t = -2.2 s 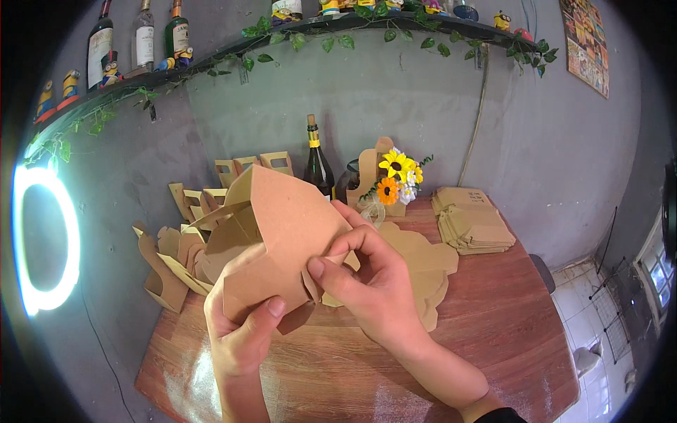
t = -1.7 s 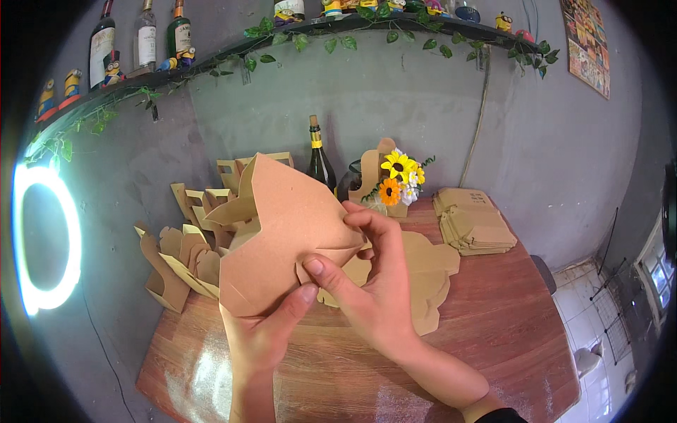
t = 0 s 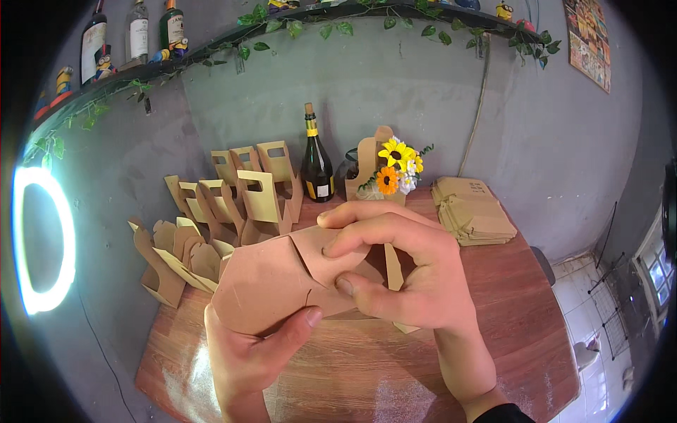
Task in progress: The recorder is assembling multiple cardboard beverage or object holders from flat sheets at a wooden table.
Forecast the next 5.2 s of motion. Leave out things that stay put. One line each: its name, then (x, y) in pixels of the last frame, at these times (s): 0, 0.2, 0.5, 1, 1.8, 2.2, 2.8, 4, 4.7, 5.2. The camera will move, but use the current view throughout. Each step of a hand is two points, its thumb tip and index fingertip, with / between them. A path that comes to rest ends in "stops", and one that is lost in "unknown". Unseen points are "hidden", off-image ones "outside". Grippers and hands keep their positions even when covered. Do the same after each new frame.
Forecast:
folded brown cardboard box: (296, 277) (296, 277) (287, 278) (284, 270) (270, 252) (263, 254) (292, 275) (259, 258) (278, 272) (298, 239)
left hand: (315, 318)/(281, 255) (315, 321)/(279, 259) (308, 330)/(272, 266) (298, 314)/(270, 258) (294, 295)/(289, 267) (285, 293)/(281, 273) (284, 298)/(313, 240) (257, 283)/(281, 236) (253, 264)/(279, 243) (134, 264)/(187, 246)
right hand: (351, 284)/(336, 250) (352, 287)/(335, 250) (344, 287)/(329, 251) (335, 280)/(322, 264) (303, 273)/(298, 231) (297, 267)/(299, 238) (308, 279)/(305, 211) (272, 312)/(271, 236) (350, 264)/(293, 212) (339, 282)/(336, 196)

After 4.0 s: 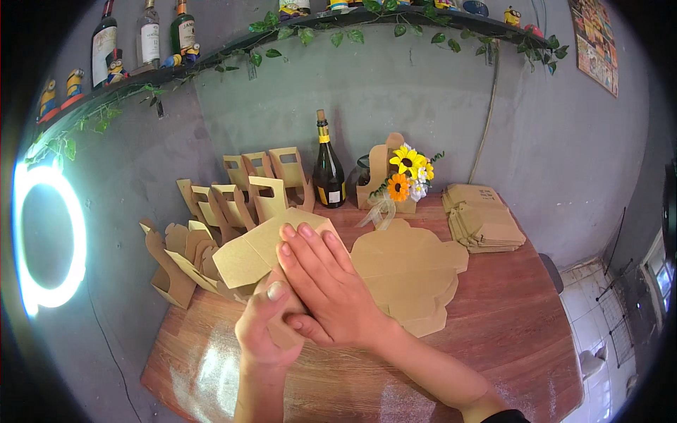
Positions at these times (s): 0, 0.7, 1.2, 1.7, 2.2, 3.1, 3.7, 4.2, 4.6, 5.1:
folded brown cardboard box: (273, 264) (252, 292) (286, 254) (284, 232) (185, 224) (199, 257) (196, 268) (190, 268) (199, 272) (181, 278)
left hand: (270, 289)/(294, 243) (267, 270)/(291, 250) (150, 268)/(203, 251) (159, 251)/(165, 241) (224, 290)/(215, 267) (225, 285)/(217, 274) (219, 283)/(213, 276) (214, 279)/(203, 263) (213, 285)/(204, 259) (205, 286)/(201, 262)
right hand: (283, 316)/(284, 243) (360, 271)/(306, 221) (349, 289)/(348, 205) (327, 274)/(352, 198) (221, 241)/(267, 193) (230, 274)/(257, 226) (230, 275)/(239, 232) (218, 265)/(218, 257) (219, 267)/(219, 261) (223, 269)/(219, 248)

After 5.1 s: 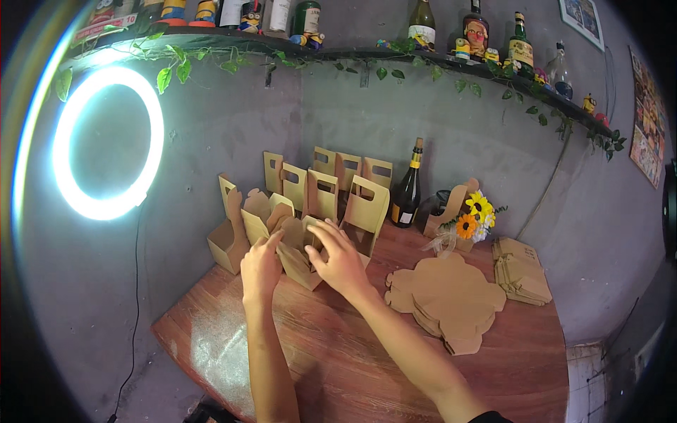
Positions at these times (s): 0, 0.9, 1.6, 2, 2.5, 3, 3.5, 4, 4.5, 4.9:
folded brown cardboard box: (303, 241) (349, 238) stops
die-cut brown cardboard box sheet: (447, 293) (454, 287) (472, 271) (479, 260) (494, 272) (494, 242) (471, 231) (453, 227) (455, 241) (455, 247)
left hand: (275, 258)/(280, 234) (384, 263)/(391, 248) (407, 278)/(404, 224) (405, 267)/(403, 256) (379, 245)/(397, 238) (417, 254)/(374, 189) (415, 261)/(395, 226) (426, 268)/(423, 253) (434, 295)/(423, 250) (439, 287)/(433, 258)
right hand: (310, 247)/(313, 227) (422, 312)/(431, 300) (520, 282)/(515, 267) (514, 269)/(514, 255) (520, 261)/(519, 256) (506, 275)/(509, 271) (488, 285)/(490, 252) (459, 278)/(485, 228) (453, 279)/(486, 223) (463, 282)/(490, 229)

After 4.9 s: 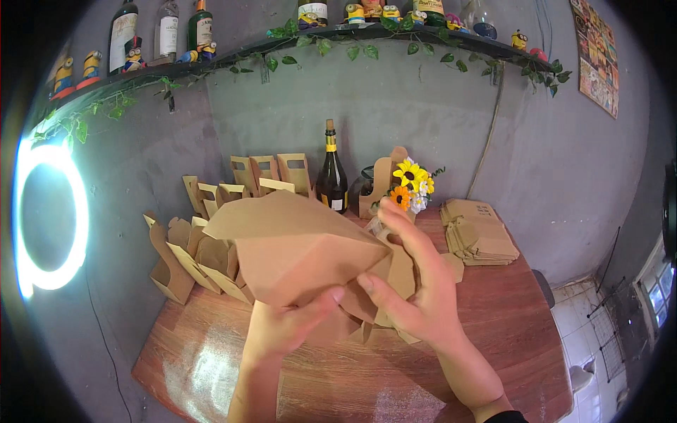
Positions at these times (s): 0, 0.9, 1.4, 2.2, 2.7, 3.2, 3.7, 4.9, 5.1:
die-cut brown cardboard box sheet: (307, 257) (349, 290) (334, 274) (331, 278) (331, 282) (331, 283) (327, 283) (299, 259) (296, 258)
left hand: (338, 292)/(327, 260) (315, 299)/(306, 259) (348, 299)/(356, 289) (351, 306)/(350, 289) (348, 317)/(343, 303) (353, 312)/(348, 288) (349, 312)/(345, 288) (281, 266)/(285, 251) (276, 268)/(282, 249)
right hand: (361, 284)/(382, 214) (379, 277)/(385, 266) (399, 264)/(398, 241) (369, 284)/(376, 259) (372, 291)/(373, 267) (374, 290)/(372, 268) (373, 298)/(362, 276) (343, 371)/(322, 332) (334, 360)/(317, 325)

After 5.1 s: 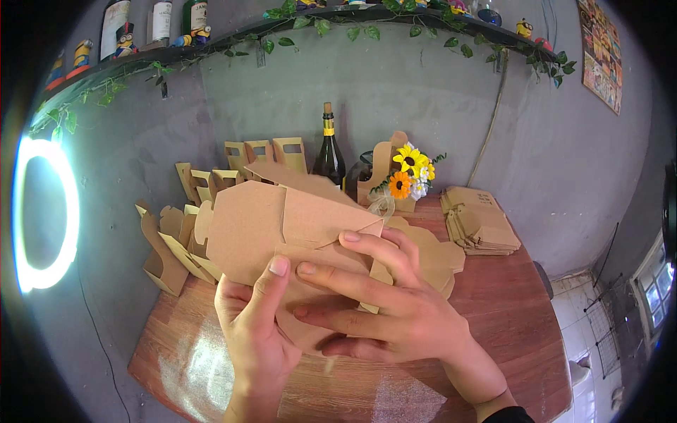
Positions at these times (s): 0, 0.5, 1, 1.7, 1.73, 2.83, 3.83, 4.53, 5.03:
die-cut brown cardboard box sheet: (294, 245) (315, 230) (332, 261) (327, 239) (328, 239) (312, 272) (297, 263) (290, 244) (301, 260)
left hand: (272, 257)/(278, 236) (215, 271)/(268, 223) (299, 300)/(302, 254) (323, 299)/(324, 274) (323, 298)/(324, 274) (270, 340)/(322, 282) (308, 315)/(324, 291) (243, 260)/(285, 241) (265, 269)/(299, 242)
right hand: (335, 356)/(317, 319) (360, 330)/(363, 308) (375, 308)/(380, 293) (370, 294)/(383, 274) (370, 293)/(383, 274) (336, 283)/(341, 217) (311, 329)/(363, 227) (304, 340)/(309, 275) (352, 270)/(357, 229)

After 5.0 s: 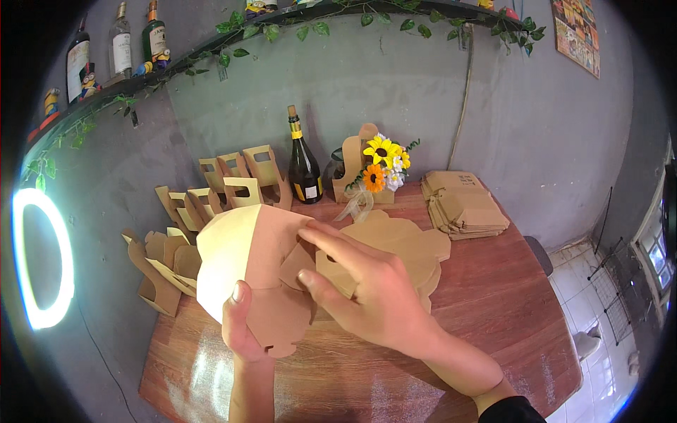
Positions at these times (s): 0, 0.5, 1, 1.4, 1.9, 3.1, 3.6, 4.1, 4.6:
die-cut brown cardboard box sheet: (259, 273) (261, 274) (296, 272) (326, 251) (302, 278) (298, 273) (308, 244) (304, 257) (293, 284)
left hand: (228, 285)/(259, 254) (222, 287)/(239, 264) (249, 260)/(303, 245) (347, 326)/(336, 293) (261, 257)/(288, 244) (182, 264)/(187, 241) (300, 322)/(243, 226) (305, 298)/(221, 217) (294, 308)/(263, 247)
right hand: (308, 278)/(309, 236) (297, 319)/(285, 247) (327, 277)/(304, 240) (386, 206)/(384, 233) (316, 322)/(287, 260) (340, 243)/(332, 221) (370, 235)/(358, 196) (356, 239)/(341, 210) (341, 252)/(332, 236)

